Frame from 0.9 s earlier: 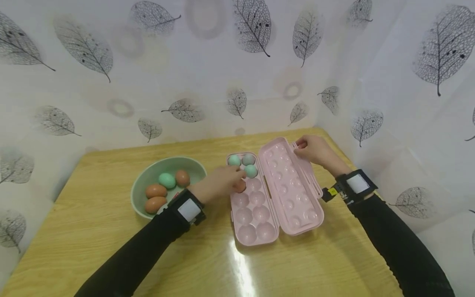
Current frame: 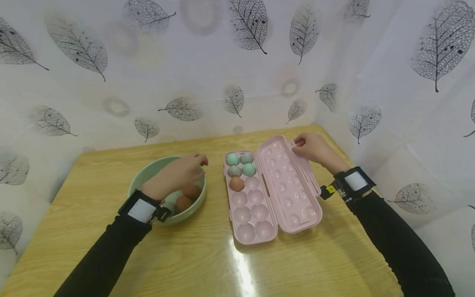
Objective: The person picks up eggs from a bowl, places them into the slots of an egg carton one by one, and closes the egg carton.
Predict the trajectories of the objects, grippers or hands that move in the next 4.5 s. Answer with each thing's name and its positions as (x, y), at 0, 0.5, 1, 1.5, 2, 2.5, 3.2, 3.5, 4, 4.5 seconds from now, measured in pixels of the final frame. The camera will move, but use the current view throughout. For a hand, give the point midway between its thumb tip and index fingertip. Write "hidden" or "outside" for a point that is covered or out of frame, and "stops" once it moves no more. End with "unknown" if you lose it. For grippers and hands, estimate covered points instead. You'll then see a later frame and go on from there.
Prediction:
brown egg: (181, 177) (183, 178) (185, 178) (186, 176) (184, 175) (185, 170) (204, 165) (220, 167) (242, 172) (248, 177)
left hand: (205, 170) (185, 177) (186, 179) (185, 180) (183, 178) (186, 172) (206, 167) (222, 170) (245, 173) (251, 177)

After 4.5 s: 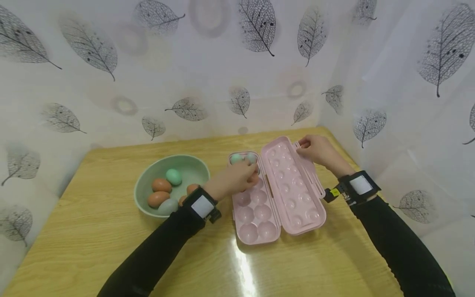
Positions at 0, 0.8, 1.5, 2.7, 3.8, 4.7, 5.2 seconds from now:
mint green egg: (174, 177) (174, 177) (174, 177) hidden (186, 180) (185, 174) (198, 170)
left hand: (256, 178) (259, 180) (260, 180) (187, 170) (184, 183) (187, 178) (199, 172)

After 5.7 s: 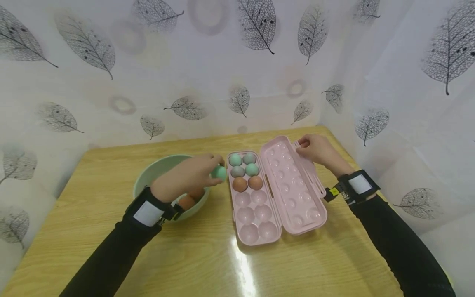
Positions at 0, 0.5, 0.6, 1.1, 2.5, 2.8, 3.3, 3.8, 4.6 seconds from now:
mint green egg: (219, 173) (235, 182) (237, 185) (243, 196) stops
left hand: (222, 175) (237, 185) (238, 188) (244, 196) (225, 180) (212, 175) (194, 176) (196, 186) (196, 194)

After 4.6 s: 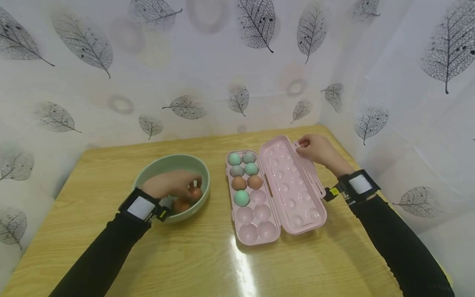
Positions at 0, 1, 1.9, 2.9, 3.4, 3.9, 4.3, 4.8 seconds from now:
brown egg: (194, 193) (194, 184) (217, 176) (250, 187) (258, 193) stops
left hand: (195, 194) (194, 183) (220, 179) (252, 191) (260, 195) (261, 196) (260, 196) (252, 193)

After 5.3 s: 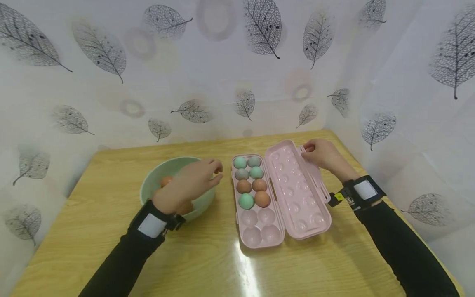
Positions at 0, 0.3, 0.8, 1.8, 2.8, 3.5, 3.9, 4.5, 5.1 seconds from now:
brown egg: (167, 181) hidden hidden (172, 182) (184, 172) (206, 177) (214, 180) (233, 195) (249, 218)
left hand: (221, 176) (193, 175) (182, 176) (176, 184) (187, 177) (210, 179) (219, 182) (236, 197) (251, 221)

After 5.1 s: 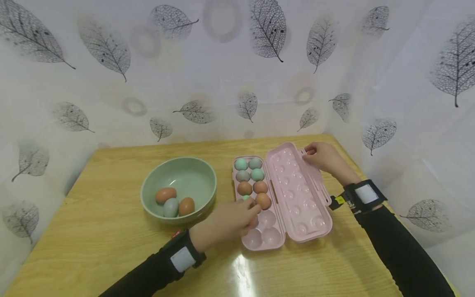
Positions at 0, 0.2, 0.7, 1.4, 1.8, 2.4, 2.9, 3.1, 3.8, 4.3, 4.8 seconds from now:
brown egg: (186, 206) (186, 206) (186, 206) (186, 206) (186, 206) (186, 206) (186, 206) (186, 208) (185, 206) (194, 199) (197, 192)
left hand: (252, 222) (253, 223) (252, 223) (253, 217) (237, 199) (202, 183) (193, 196) (192, 203) (187, 208) (194, 200) (198, 195)

